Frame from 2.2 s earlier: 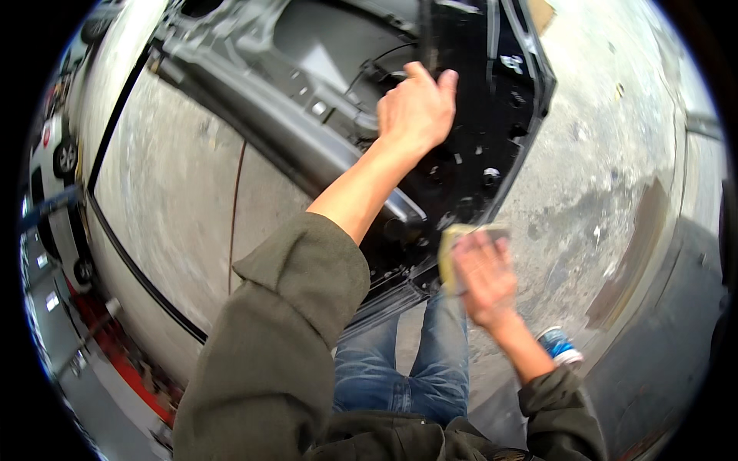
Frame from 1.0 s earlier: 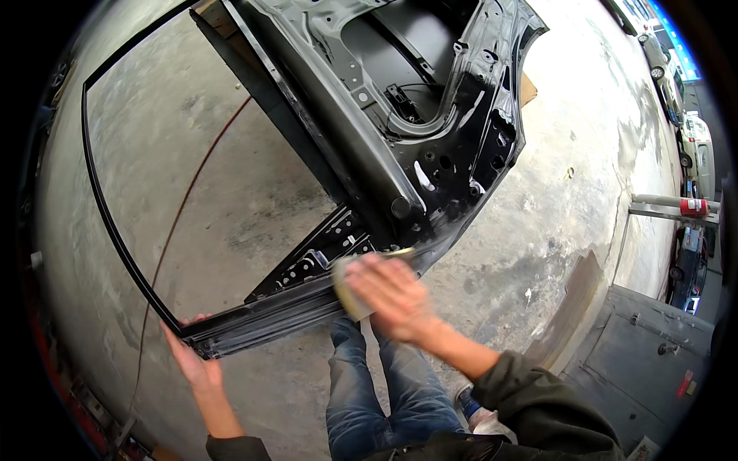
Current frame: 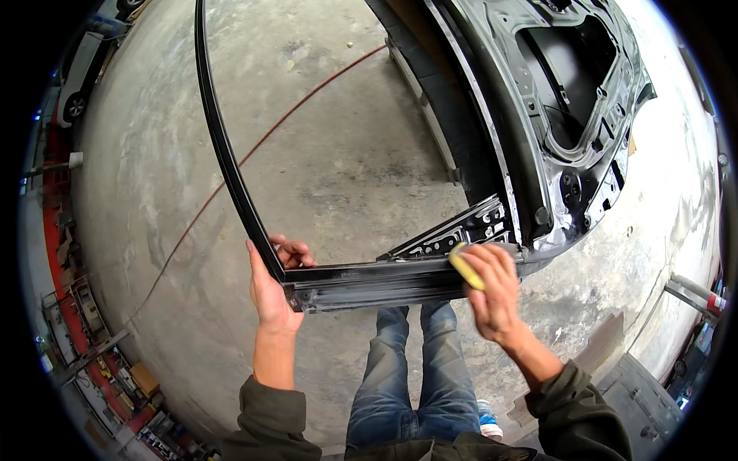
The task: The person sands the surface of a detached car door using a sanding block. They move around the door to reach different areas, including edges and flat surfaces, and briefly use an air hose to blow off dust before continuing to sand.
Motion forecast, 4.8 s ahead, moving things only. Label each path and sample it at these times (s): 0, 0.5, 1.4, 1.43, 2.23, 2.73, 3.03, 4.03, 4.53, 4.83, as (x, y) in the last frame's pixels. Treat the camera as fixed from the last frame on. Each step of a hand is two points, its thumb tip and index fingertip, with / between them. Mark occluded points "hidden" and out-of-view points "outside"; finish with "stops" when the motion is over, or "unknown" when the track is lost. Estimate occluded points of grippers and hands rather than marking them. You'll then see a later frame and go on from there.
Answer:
yellow and gray sanding sponge: (480, 264) (465, 270) (500, 273) (499, 273) (498, 270) (498, 260) stops
left hand: (248, 239)/(280, 241) (234, 241)/(267, 258) (381, 268)/(380, 266) (383, 270)/(382, 268) (398, 270)/(399, 268) (398, 270)/(395, 266) (399, 271)/(397, 267) (398, 274)/(386, 264) (397, 280)/(390, 277) (399, 281)/(389, 277)
right hand: (468, 286)/(466, 253) (465, 291)/(456, 260) (496, 301)/(486, 275) (496, 303)/(486, 276) (497, 300)/(483, 274) (489, 284)/(484, 258) stops

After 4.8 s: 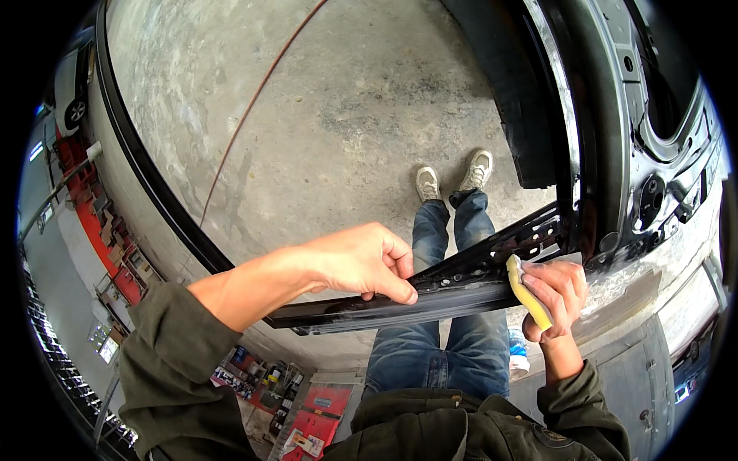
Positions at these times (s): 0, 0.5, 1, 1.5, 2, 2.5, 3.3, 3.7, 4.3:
yellow and gray sanding sponge: (539, 286) (539, 286) (539, 286) (539, 285) (528, 288) (376, 308) (416, 301) (325, 321) (357, 301)
left hand: (411, 300)/(401, 292) (406, 300)/(402, 294) (398, 302)/(399, 294) (363, 265)/(372, 261) (275, 257)/(250, 255) (210, 242)/(220, 223) (197, 221)/(236, 226) (196, 224)/(233, 239) (188, 228)/(225, 235)
right hand: (522, 317)/(527, 276) (521, 322)/(528, 275) (523, 318)/(527, 276) (522, 315)/(527, 277) (512, 323)/(510, 287) (384, 347)/(363, 299) (433, 327)/(406, 300) (340, 355)/(305, 315) (361, 344)/(334, 318)

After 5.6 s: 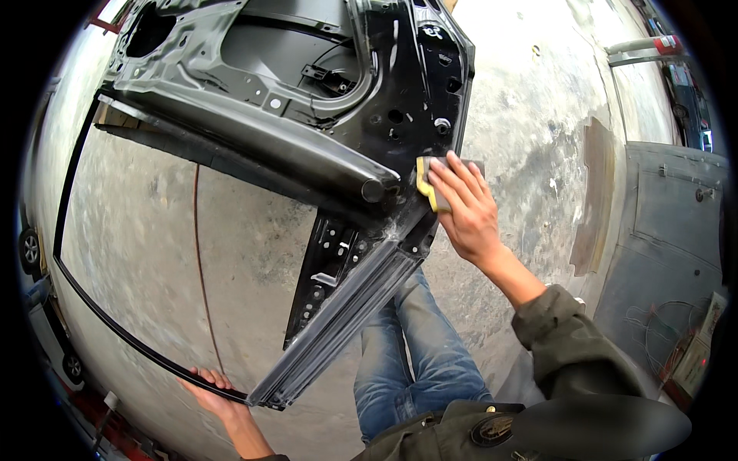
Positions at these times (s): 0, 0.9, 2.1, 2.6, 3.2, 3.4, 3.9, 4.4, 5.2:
yellow and gray sanding sponge: (447, 183) (421, 207) (450, 147) (447, 98) (441, 81) (470, 158) (449, 142) (451, 125) (440, 80)
left hand: (174, 378)/(191, 370) (174, 379)/(193, 373) (182, 381)/(201, 373) (282, 226)/(247, 200) (379, 69)/(342, 63) (375, 73)/(349, 88) (369, 68)/(351, 88) (362, 63)/(345, 88) (360, 63)/(341, 85)
right hand: (433, 218)/(423, 181) (406, 227)/(403, 186) (447, 172)/(440, 134) (447, 129)/(430, 92) (450, 94)/(427, 61) (479, 172)/(447, 138) (444, 171)/(420, 130) (444, 146)/(429, 110) (443, 104)/(422, 74)

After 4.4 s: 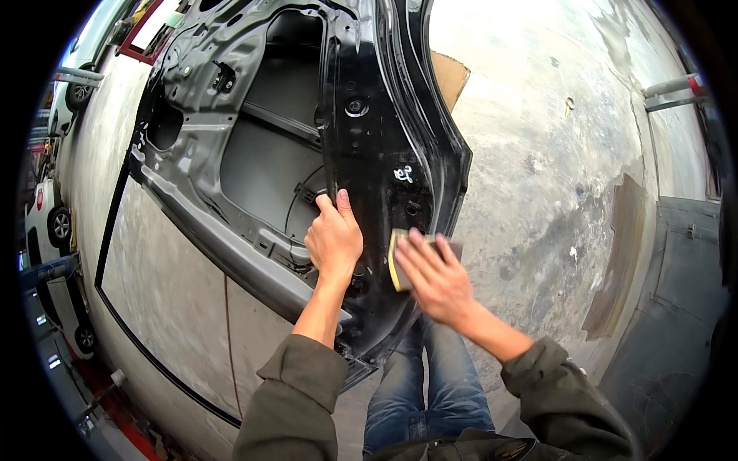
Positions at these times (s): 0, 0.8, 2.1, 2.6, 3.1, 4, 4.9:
yellow and gray sanding sponge: (421, 258) (415, 213) (413, 167) (417, 181) (426, 171) (374, 129) (403, 185)
left hand: (342, 191)/(332, 208) (341, 190)/(329, 204) (336, 189)/(326, 208) (344, 191)/(335, 206) (346, 191)/(334, 206) (295, 180)/(335, 174) (315, 185)/(336, 178)
right hand: (412, 277)/(400, 244) (415, 238)/(396, 208) (393, 200)/(390, 164) (397, 212)/(395, 170) (411, 199)/(406, 160) (363, 169)/(349, 135) (403, 222)/(378, 191)

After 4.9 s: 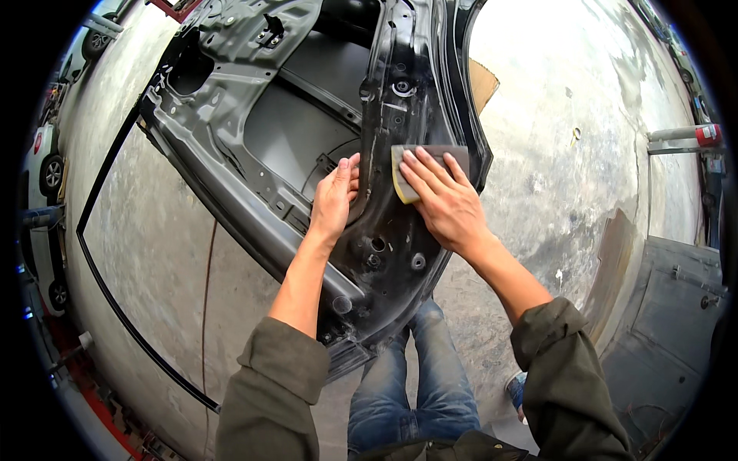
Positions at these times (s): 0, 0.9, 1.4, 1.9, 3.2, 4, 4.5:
yellow and gray sanding sponge: (428, 172) (414, 271) (429, 244) (435, 140) (411, 158) (427, 101) (409, 35)
left hand: (342, 158)/(357, 158) (353, 156)/(335, 169) (354, 162)/(334, 168) (361, 159)/(347, 180) (343, 154)/(365, 154) (426, 194)/(406, 225) (424, 185)/(404, 148)
right hand: (422, 209)/(404, 174) (396, 300)/(398, 266) (402, 267)/(435, 238) (420, 169)/(420, 132) (421, 179)/(409, 144) (418, 137)/(408, 100) (411, 65)/(397, 37)

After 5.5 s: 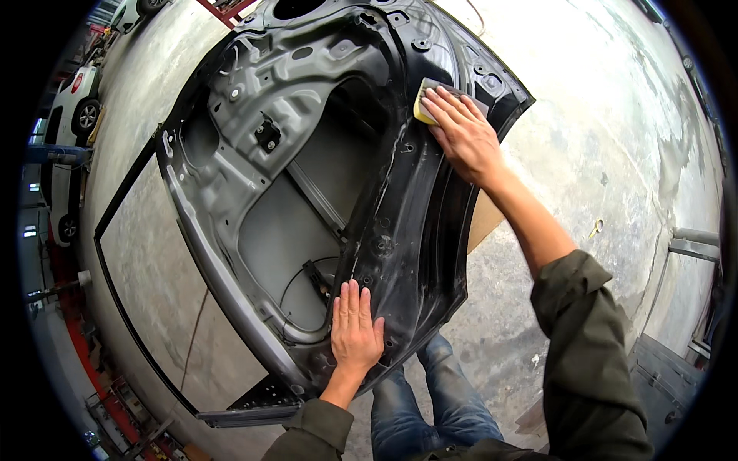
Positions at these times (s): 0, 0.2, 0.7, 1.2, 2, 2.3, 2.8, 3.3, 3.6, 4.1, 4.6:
yellow and gray sanding sponge: (446, 106) (412, 220) (452, 97) (432, 160) (406, 178) (399, 257) (429, 179) (433, 164) (412, 302) (411, 317) (404, 286)
left hand: (379, 319)/(361, 288) (375, 322)/(356, 291) (378, 319)/(363, 289) (374, 322)/(359, 291) (374, 321)/(359, 290) (369, 321)/(353, 292) stops
right hand: (431, 139)/(423, 108) (405, 248)/(393, 212) (430, 126)/(428, 94) (423, 196)/(405, 171) (391, 223)/(408, 177) (378, 282)/(412, 244) (399, 194)/(435, 171) (406, 174)/(434, 159) (391, 310)/(417, 283) (388, 331)/(413, 298) (393, 315)/(409, 279)

